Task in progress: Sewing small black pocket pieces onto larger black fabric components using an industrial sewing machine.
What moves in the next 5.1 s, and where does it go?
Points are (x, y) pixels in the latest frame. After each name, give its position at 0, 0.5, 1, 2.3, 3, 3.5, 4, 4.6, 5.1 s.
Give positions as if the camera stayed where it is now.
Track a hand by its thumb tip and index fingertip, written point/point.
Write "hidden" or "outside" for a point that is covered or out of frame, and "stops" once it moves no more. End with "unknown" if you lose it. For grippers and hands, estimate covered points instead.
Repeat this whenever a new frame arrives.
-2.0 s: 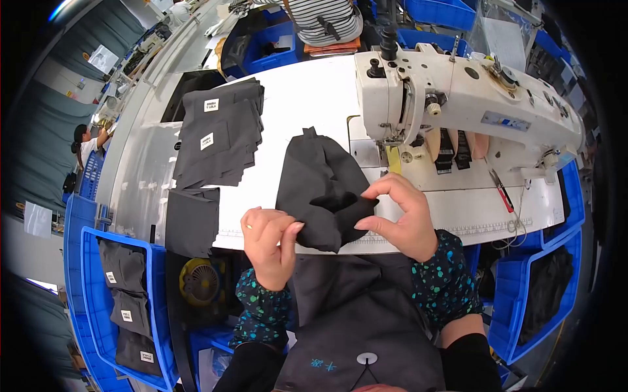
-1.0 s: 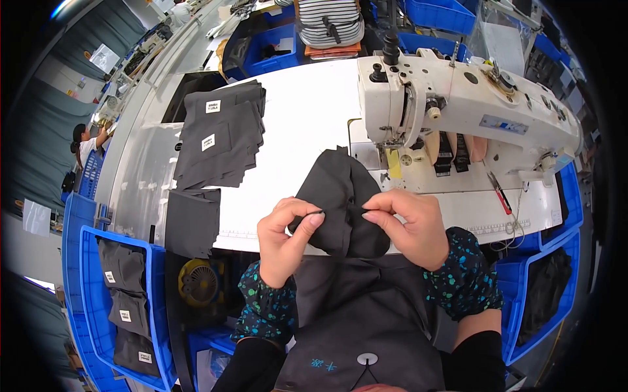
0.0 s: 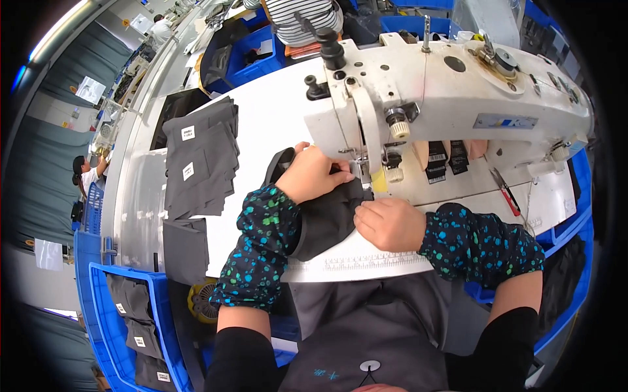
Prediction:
black sewn fabric pouch: (324, 211) (325, 214) (327, 205) (286, 169) (282, 158) (302, 232) (318, 230) (381, 225) (559, 266)
left hand: (348, 178)/(344, 171) (337, 181)/(335, 171) (347, 163)/(353, 148) (345, 187)/(352, 170) (343, 174)/(344, 166) (281, 247)/(282, 233) (246, 222)/(250, 230) (303, 213)/(298, 226) (318, 225)/(312, 229)
right hand: (367, 227)/(367, 222) (366, 233)/(363, 222) (373, 221)/(374, 214) (372, 205)/(368, 193) (372, 200)/(369, 190) (362, 225)/(355, 216) (375, 223)/(386, 224) (386, 258)/(379, 244) (550, 286)/(563, 271)

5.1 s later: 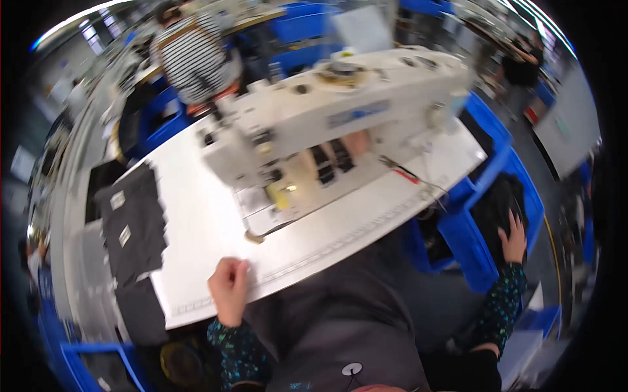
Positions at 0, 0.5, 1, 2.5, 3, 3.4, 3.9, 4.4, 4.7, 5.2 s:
black sewn fabric pouch: (502, 211) (515, 221) (515, 221) hidden hidden hidden hidden hidden hidden hidden
black fabric panel with pocket: (135, 240) (130, 239) (135, 236) (209, 274) (228, 275) (229, 275) (232, 272) stops
left hand: (248, 258)/(245, 264) (160, 231)/(153, 231) (166, 227)/(162, 231) (202, 243)/(202, 241) (258, 238)/(256, 231) (252, 232)/(251, 232) (258, 237)/(261, 228) (260, 238)/(257, 232) (260, 233)/(257, 233) (263, 234)/(264, 235)
right hand: (507, 234)/(515, 216) (504, 215)/(505, 216) (396, 237)/(393, 227) (269, 240)/(271, 237) (270, 248)/(276, 245) (268, 248)/(267, 241) (268, 250)/(266, 242) (271, 231)/(274, 227) (271, 234)/(273, 233) (273, 235)/(275, 232)

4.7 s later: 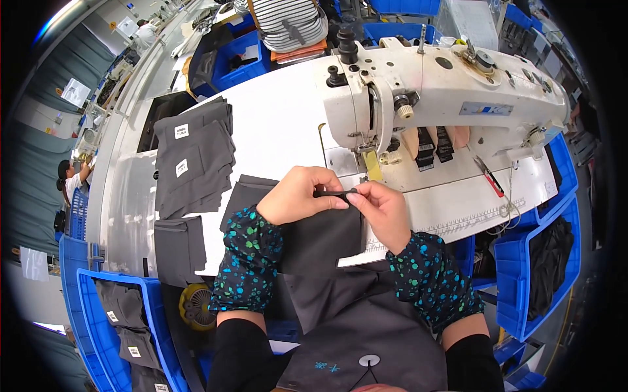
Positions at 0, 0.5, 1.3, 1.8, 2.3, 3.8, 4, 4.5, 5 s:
black fabric panel with pocket: (304, 230) (306, 232) (304, 235) (304, 234) (304, 234) (309, 217) (312, 213) (316, 225) (317, 227)
left hand: (338, 196)/(333, 195) (341, 198)/(340, 199) (339, 195)/(338, 193) (340, 199)/(336, 194) (338, 194)/(338, 191) (346, 176)/(346, 175) stops
right hand: (348, 199)/(350, 198) (350, 200)/(353, 198) (350, 201)/(353, 202) (351, 200)/(353, 200) (351, 199)/(353, 200) (370, 221)/(367, 213) (370, 202)/(363, 194) (372, 207)/(362, 197) (373, 208)/(361, 198)

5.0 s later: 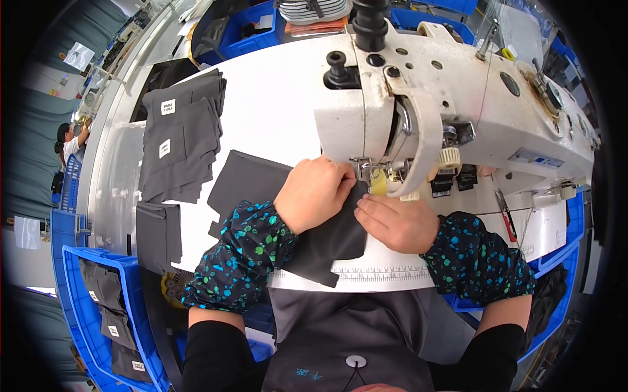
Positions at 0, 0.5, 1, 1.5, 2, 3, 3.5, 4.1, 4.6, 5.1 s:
black fabric panel with pocket: (304, 237) (306, 225) (307, 223) (305, 225) (303, 221) (284, 198) (276, 186) (276, 188) (277, 185) (281, 185)
left hand: (350, 180)/(346, 180) (353, 169)/(349, 166) (355, 165)/(354, 157) (355, 164)/(356, 156) (354, 164)/(354, 154) (342, 227)/(363, 204) (345, 203)/(362, 184) (346, 204)/(361, 183) (344, 200)/(360, 181) (350, 192)/(363, 181)
right hand: (372, 226)/(361, 213) (379, 212)/(367, 201) (380, 206)/(369, 196) (380, 206)/(368, 197) (379, 207)/(370, 196) (369, 246)/(363, 235) (369, 223)/(370, 218) (371, 223)/(373, 220) (369, 220)/(372, 219) (449, 183)/(446, 165)

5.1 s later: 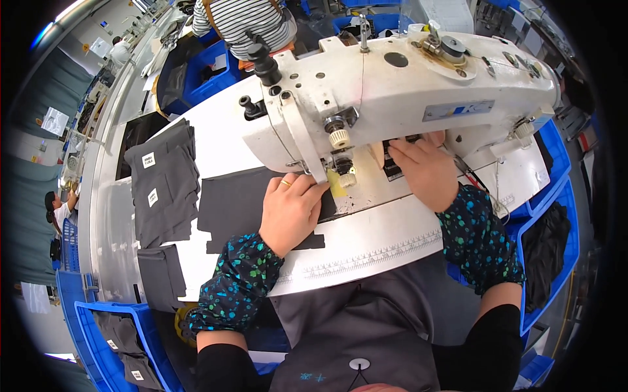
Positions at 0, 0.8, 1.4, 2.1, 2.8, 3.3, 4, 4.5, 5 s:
black barcode care label: (392, 165) (343, 212) (348, 219) (314, 207) (317, 204) (319, 209) (316, 198) (313, 191) (314, 192)
small black care label: (415, 151) (413, 148) (370, 185) (322, 205) hidden hidden hidden hidden hidden
left hand: (316, 198)/(324, 186) (338, 203)/(339, 208) (345, 210)/(355, 208) (295, 198)/(295, 179) (317, 205)/(314, 194) (309, 206)/(305, 203) (339, 233)/(337, 231) (307, 185)/(303, 182) (308, 186)/(304, 179)
right hand: (403, 165)/(394, 150) (412, 172)/(409, 161) (389, 209)/(385, 204) (335, 200)/(334, 193) (336, 204)/(350, 201) (336, 210)/(333, 205) (331, 191)/(332, 190) (337, 228)/(331, 207) (338, 227)/(332, 208)

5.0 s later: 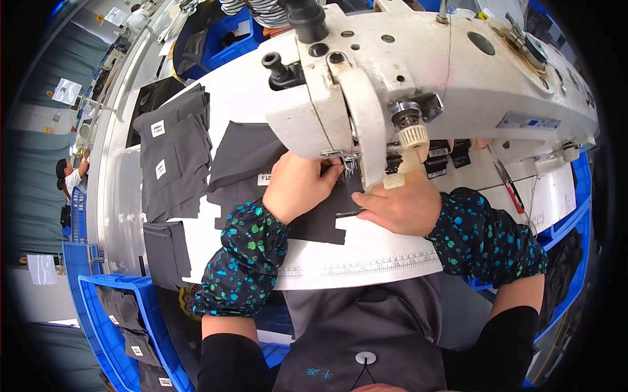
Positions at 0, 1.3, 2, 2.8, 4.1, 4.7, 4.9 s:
black fabric panel with pocket: (265, 179) (290, 199) (270, 186) (270, 185) (260, 165) (250, 180) (314, 251)
black barcode care label: (341, 176) (324, 175) hidden hidden hidden hidden hidden
left hand: (335, 169)/(331, 160) (297, 148)/(290, 123) (337, 198)/(345, 180) (345, 199)/(352, 180) (325, 177)/(340, 163) (340, 190)/(328, 161) (336, 205)/(325, 180)
right hand: (364, 220)/(359, 198) (363, 199)/(357, 175) (364, 198)/(371, 189) (370, 210)/(365, 202) (368, 188)/(377, 186) (366, 200)/(375, 197) (366, 223)/(367, 215)

